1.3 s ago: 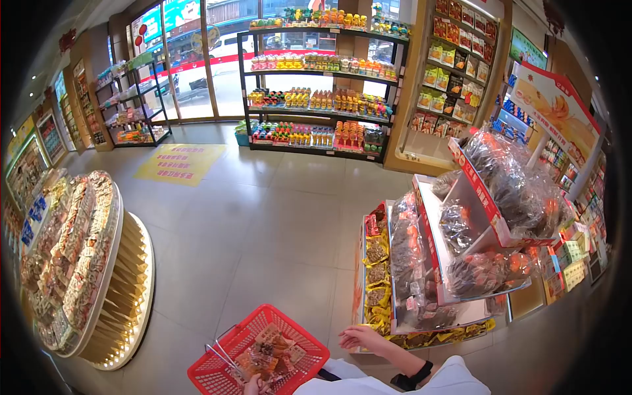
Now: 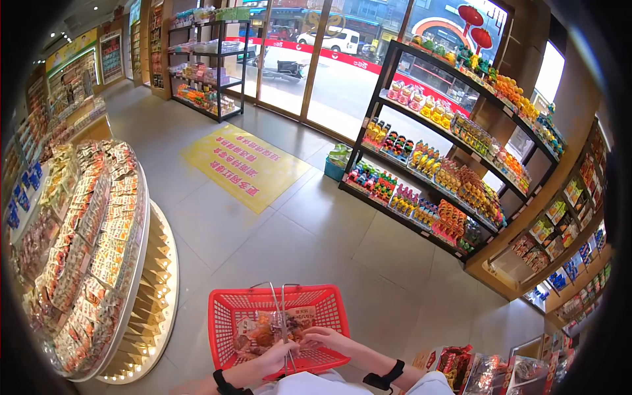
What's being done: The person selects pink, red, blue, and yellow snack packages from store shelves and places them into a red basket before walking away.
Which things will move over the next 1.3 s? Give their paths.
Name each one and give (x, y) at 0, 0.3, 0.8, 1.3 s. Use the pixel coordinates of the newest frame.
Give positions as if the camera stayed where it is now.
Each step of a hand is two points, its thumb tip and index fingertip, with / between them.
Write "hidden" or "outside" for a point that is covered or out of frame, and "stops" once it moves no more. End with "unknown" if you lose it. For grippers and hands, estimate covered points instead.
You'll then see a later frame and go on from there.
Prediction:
red shopping basket with snack packages: (278, 328) (246, 275) (207, 188) (195, 174)
left hand: (297, 346)/(297, 345) (281, 286)/(283, 285) (203, 182)/(212, 186) (145, 199)/(146, 203)
right hand: (309, 334)/(303, 334) (267, 275)/(259, 280) (228, 187)/(226, 190) (207, 155)/(210, 155)

